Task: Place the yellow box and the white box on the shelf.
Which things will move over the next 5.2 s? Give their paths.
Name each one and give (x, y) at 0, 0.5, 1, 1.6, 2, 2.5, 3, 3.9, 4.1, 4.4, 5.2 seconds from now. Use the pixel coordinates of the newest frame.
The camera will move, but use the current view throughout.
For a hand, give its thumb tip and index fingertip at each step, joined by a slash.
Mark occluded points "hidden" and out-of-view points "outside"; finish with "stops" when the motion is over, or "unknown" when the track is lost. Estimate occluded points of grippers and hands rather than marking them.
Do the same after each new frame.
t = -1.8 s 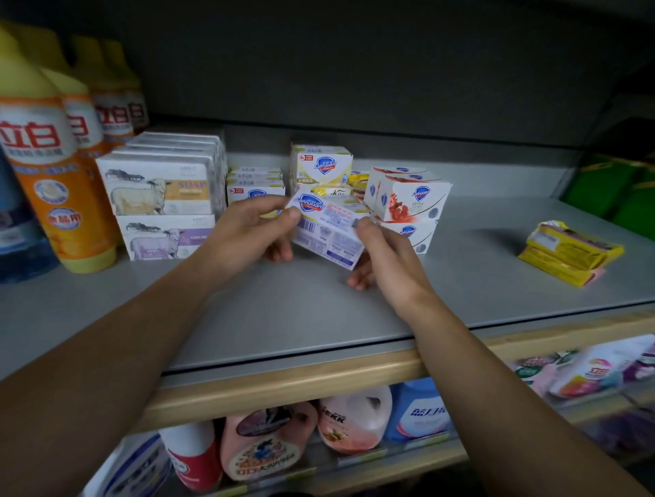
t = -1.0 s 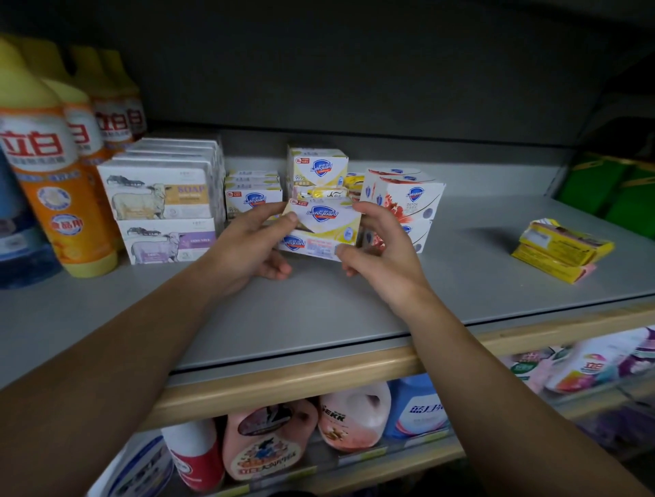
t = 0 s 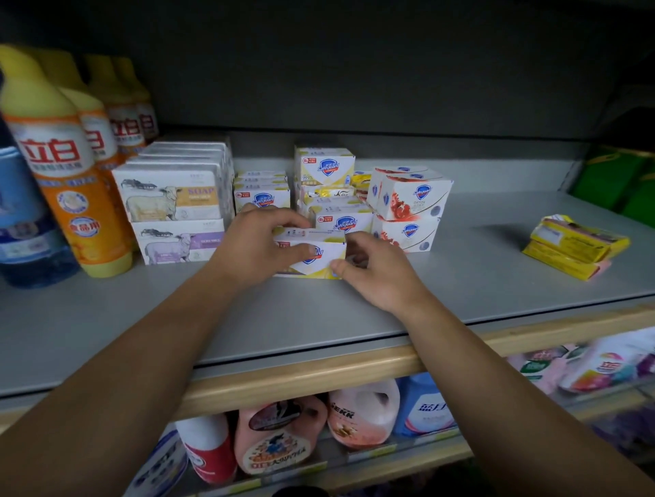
white and yellow Safeguard soap box: (310, 253) (295, 240) (285, 207) (264, 203) stops
white and yellow Safeguard soap box: (343, 219) (330, 223) (331, 220) (331, 225) (309, 237) (300, 234) (315, 233) (313, 223) (313, 222) (312, 246) (252, 224)
left hand: (314, 251)/(309, 227) (296, 246)/(295, 217) (300, 211)/(278, 195) (303, 230)/(289, 218) (294, 241)/(281, 227) (271, 199)/(276, 219) (284, 198)/(277, 246) (291, 230)/(291, 212) (288, 214)/(286, 217) (290, 238)/(279, 226) (241, 289)/(229, 269)
right hand: (330, 262)/(331, 245) (332, 211)/(333, 192) (326, 230)/(324, 208) (328, 235)/(331, 205) (319, 240)/(299, 217) (311, 253)/(314, 219) (346, 211)/(334, 239) (334, 239)/(330, 207) (338, 225)/(336, 199) (330, 236)/(326, 218) (266, 245)/(259, 202)

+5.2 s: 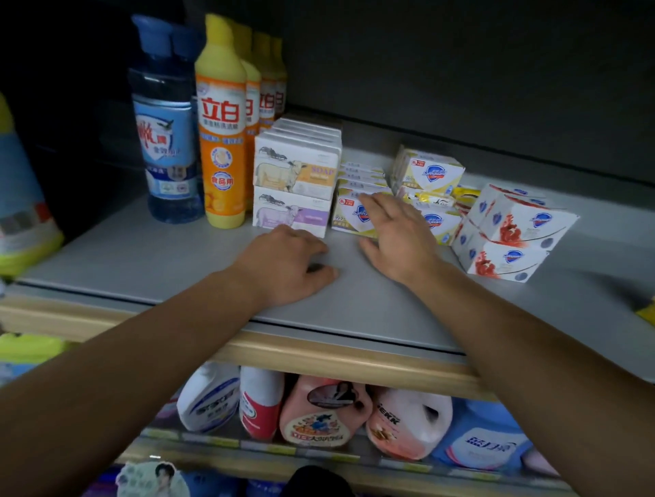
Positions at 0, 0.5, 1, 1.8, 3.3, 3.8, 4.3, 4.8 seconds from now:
white and yellow Safeguard soap box: (357, 212) (371, 207) stops
white and yellow Safeguard soap box: (437, 223) (437, 223) (437, 223) (435, 229) (449, 257) (450, 252) (446, 246) (434, 259)
left hand: (339, 270)/(325, 249) (337, 269)/(328, 248) (402, 244)/(398, 226) (422, 222)/(427, 205) (425, 236)/(425, 251) (429, 228)/(426, 236) (427, 244)/(427, 224) (424, 247)/(426, 240)
right hand: (362, 235)/(365, 193) (386, 239)/(392, 201) (426, 287)/(430, 265) (428, 288)/(429, 272) (505, 244)/(472, 270) (491, 256)/(498, 235) (466, 276)/(483, 243) (470, 267)/(480, 240)

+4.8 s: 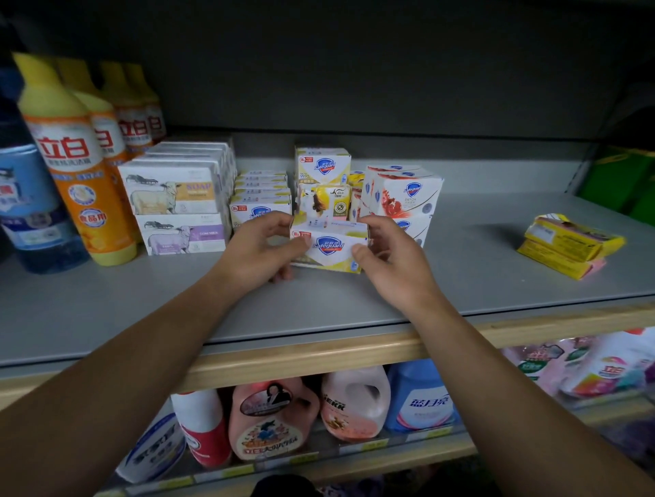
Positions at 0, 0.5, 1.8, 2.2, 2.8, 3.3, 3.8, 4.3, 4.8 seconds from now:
white and yellow Safeguard soap box: (330, 246) (330, 252) (266, 230) stops
yellow and white wrapped soap pack: (324, 201) (324, 201) (324, 201) (324, 201) (334, 202) (343, 182) (354, 256) (353, 253) (366, 244)
left hand: (309, 238)/(306, 231) (306, 256)/(300, 227) (218, 290)/(213, 266) (265, 251)/(264, 226) (329, 207)/(321, 182) (341, 193)/(332, 172) (356, 258)/(362, 231) (346, 226)/(355, 238) (348, 247)/(347, 215)
right hand: (354, 246)/(356, 220) (344, 256)/(346, 214) (284, 240)/(294, 208) (352, 281)/(356, 259) (351, 280)/(358, 263) (352, 284)/(362, 260) (368, 283)/(369, 212) (365, 261)/(369, 244) (381, 253)/(389, 220)

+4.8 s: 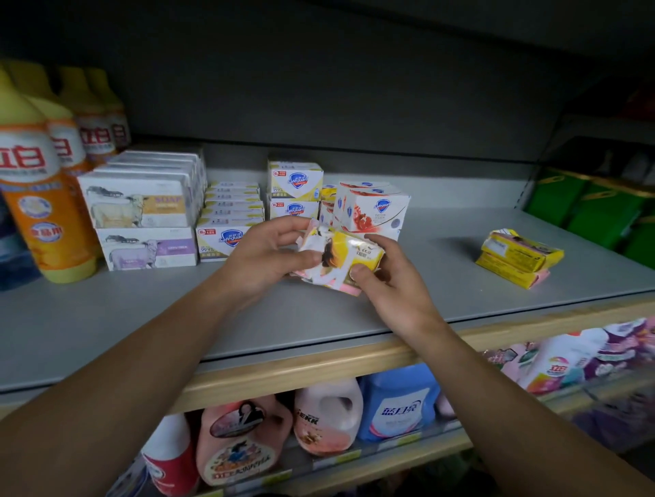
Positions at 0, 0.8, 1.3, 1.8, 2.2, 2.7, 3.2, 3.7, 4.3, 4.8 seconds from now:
yellow and white wrapped soap pack: (339, 259) (547, 248) (515, 232) stops
white and yellow Safeguard soap box: (296, 181) (296, 181) (296, 181) (296, 181) (296, 181) (281, 180) (259, 168) (239, 263) (249, 249) (250, 255)
left hand: (322, 263)/(321, 231) (456, 293)/(435, 267) (447, 306)/(428, 276) (421, 309)/(414, 285) (266, 300)/(258, 276) (239, 290)/(242, 283) (235, 268)/(233, 257) (222, 254)/(225, 259) (222, 253)/(224, 252) (217, 250)/(220, 262)
right hand: (353, 268)/(360, 236) (534, 276)/(563, 233) (516, 236)/(521, 219) (487, 237)/(503, 201) (299, 226)/(307, 184) (273, 194)/(278, 157) (249, 182)/(252, 138) (229, 289)/(236, 227) (275, 245)/(273, 256) (283, 243)/(277, 260)

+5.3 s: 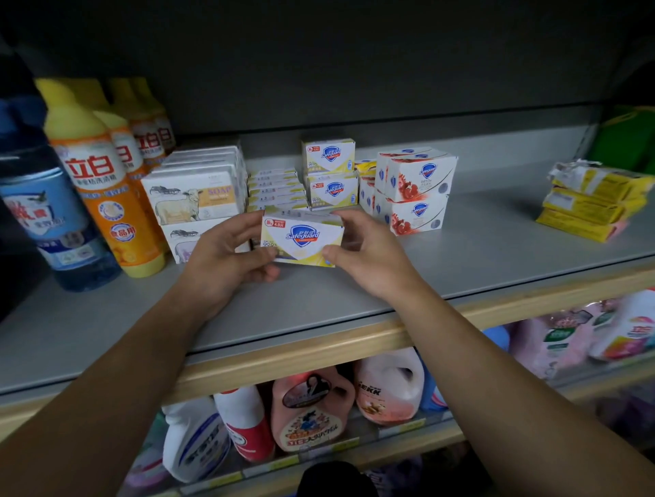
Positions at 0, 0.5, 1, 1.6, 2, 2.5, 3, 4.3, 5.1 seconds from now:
white and yellow Safeguard soap box: (302, 239) (299, 238) (307, 250) (278, 237) (273, 234) stops
white and yellow Safeguard soap box: (330, 156) (330, 156) (330, 156) (330, 156) (330, 156) (330, 156) (330, 156) (331, 151) (328, 250)
left hand: (275, 251)/(274, 217) (272, 241)/(272, 228) (265, 252)/(265, 240) (243, 287)/(242, 270) (245, 288)/(244, 266) (246, 288)/(243, 268) (243, 284)/(236, 267) (332, 174)/(320, 157) (311, 235)/(319, 237)
right hand: (323, 250)/(327, 218) (324, 253)/(320, 220) (323, 250)/(318, 213) (290, 236)/(285, 210) (287, 235)/(283, 210) (286, 238)/(287, 200) (349, 253)/(356, 227) (362, 264)/(368, 248) (352, 276)/(340, 218)

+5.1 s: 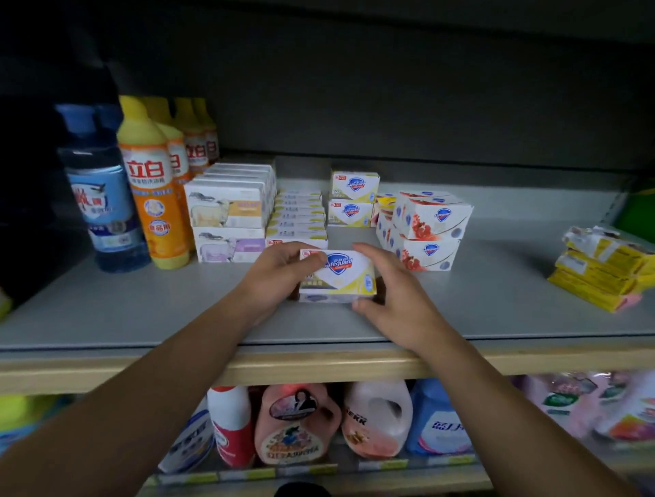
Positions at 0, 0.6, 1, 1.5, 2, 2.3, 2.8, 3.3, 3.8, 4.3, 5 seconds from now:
white and yellow Safeguard soap box: (337, 274) (361, 264) (348, 266) (351, 263) (352, 269) (356, 281) (342, 214) (291, 175) (293, 185) stops
left hand: (323, 257)/(330, 260) (328, 249)/(319, 278) (327, 254)/(333, 260) (325, 262)/(329, 252) (331, 267)/(330, 256) (325, 273)/(323, 264) (252, 284)/(240, 277) (252, 283)/(245, 270) (252, 283)/(247, 270) (268, 255)/(266, 235) (356, 187)/(352, 168)
right hand: (355, 302)/(353, 246) (399, 246)/(371, 278) (369, 278)/(373, 246) (368, 288)/(372, 253) (364, 277)/(373, 257) (365, 283)/(372, 250) (347, 215)/(350, 188) (297, 172)/(296, 152) (295, 182)/(307, 157) (347, 283)/(356, 267) (351, 281)/(355, 268)

